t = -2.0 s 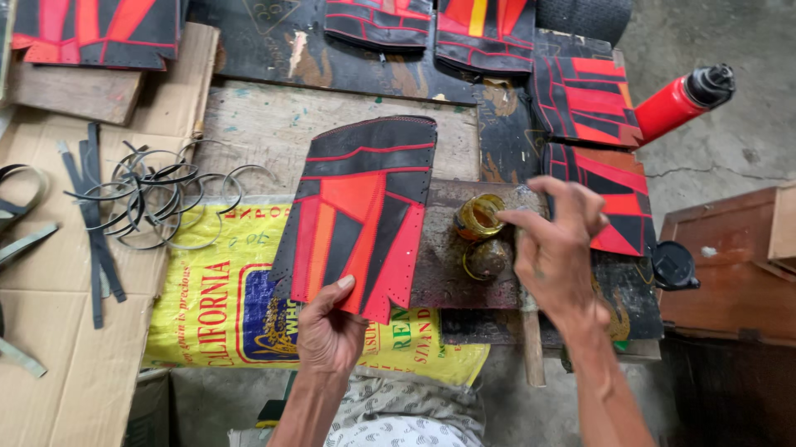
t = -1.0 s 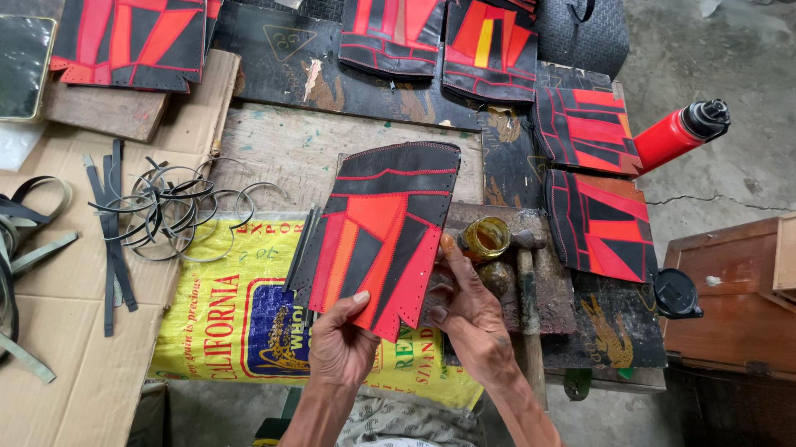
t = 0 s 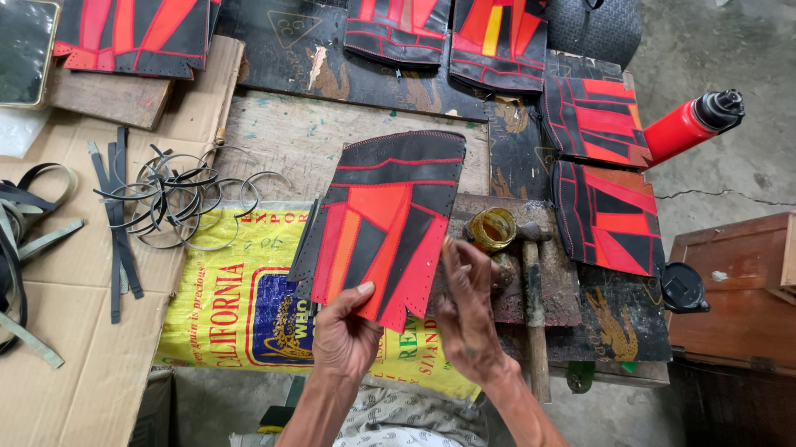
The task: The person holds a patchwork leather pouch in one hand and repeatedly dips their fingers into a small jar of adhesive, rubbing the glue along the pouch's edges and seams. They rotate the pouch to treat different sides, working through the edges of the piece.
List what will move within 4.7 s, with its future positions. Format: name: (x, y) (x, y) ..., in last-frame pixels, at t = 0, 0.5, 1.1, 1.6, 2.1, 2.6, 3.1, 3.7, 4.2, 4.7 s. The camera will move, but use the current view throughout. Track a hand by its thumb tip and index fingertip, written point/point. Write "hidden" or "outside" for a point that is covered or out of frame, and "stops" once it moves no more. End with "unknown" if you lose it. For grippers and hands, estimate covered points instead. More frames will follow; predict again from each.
red and black patchwork leather pouch: (384, 228) (370, 224) (355, 210) (346, 276) (349, 284) (355, 284) (359, 286) (360, 282) stops
left hand: (360, 286)/(369, 270) (360, 289)/(341, 253) (356, 274)/(327, 245) (336, 330)/(314, 293) (336, 340)/(318, 306) (335, 351)/(321, 304) stops
right hand: (447, 295)/(443, 241) (450, 319)/(446, 226) (442, 370)/(442, 295) (534, 254)/(497, 236) (536, 246)/(509, 245) (494, 278)/(478, 240) (492, 278)/(472, 242) (506, 282)/(476, 249) (507, 280)/(472, 259) (510, 274)/(475, 255)

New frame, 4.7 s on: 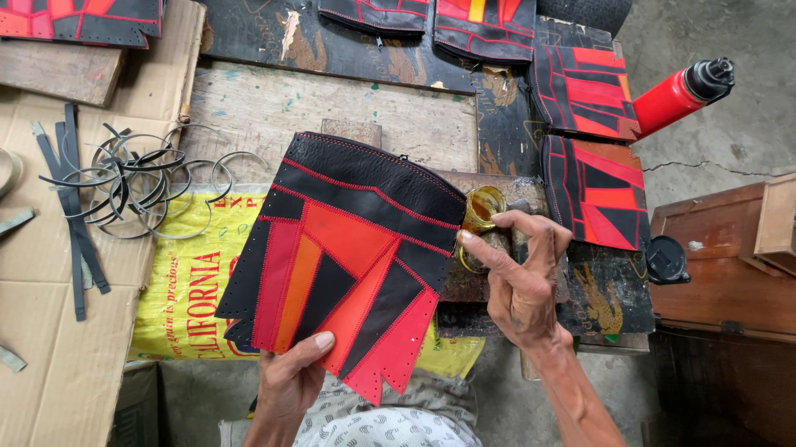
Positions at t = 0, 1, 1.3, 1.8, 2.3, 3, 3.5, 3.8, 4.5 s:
red and black patchwork leather pouch: (346, 262) (351, 243) (350, 242) (349, 241) (345, 225) (341, 198) stops
left hand: (322, 339)/(309, 292) (330, 328)/(316, 285) (330, 327)/(316, 284) (332, 324)/(315, 281) (335, 300)/(314, 256) (338, 287)/(313, 245) (337, 292)/(319, 250) (338, 294)/(323, 252) (334, 292)/(314, 246)
right hand: (499, 256)/(464, 238) (478, 278)/(460, 236) (485, 279)/(454, 258) (492, 265)/(454, 254) (525, 228)/(497, 224) (489, 257)/(468, 239) (480, 267)/(447, 244) (491, 259)/(454, 231) (485, 268)/(442, 268)

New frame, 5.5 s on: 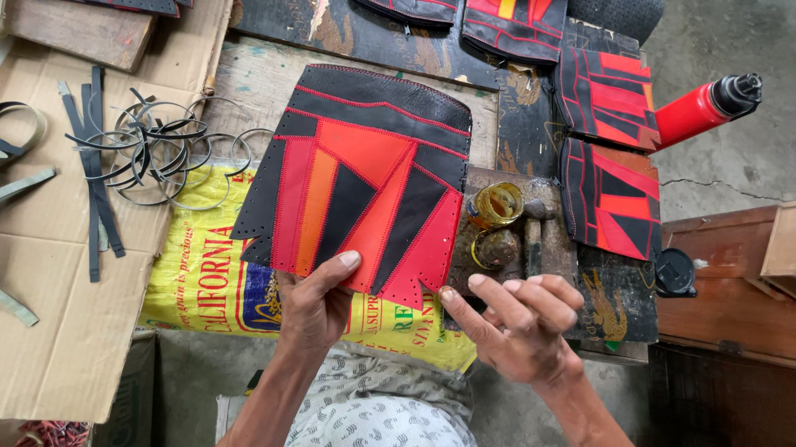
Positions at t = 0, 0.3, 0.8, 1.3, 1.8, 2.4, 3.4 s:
red and black patchwork leather pouch: (361, 184) (358, 185) (358, 185) (346, 172) (361, 96) (351, 249) (336, 274)
left hand: (349, 258)/(327, 213) (347, 258)/(325, 212) (349, 255)/(325, 211) (355, 238)/(319, 201) (381, 195)/(356, 155) (339, 227)/(351, 138) (357, 243)/(364, 222)
right hand: (493, 296)/(440, 297) (500, 269)/(472, 246) (481, 274)/(451, 255) (489, 282)/(533, 223) (430, 179)/(471, 135) (433, 226)/(440, 120) (450, 193)/(478, 109)

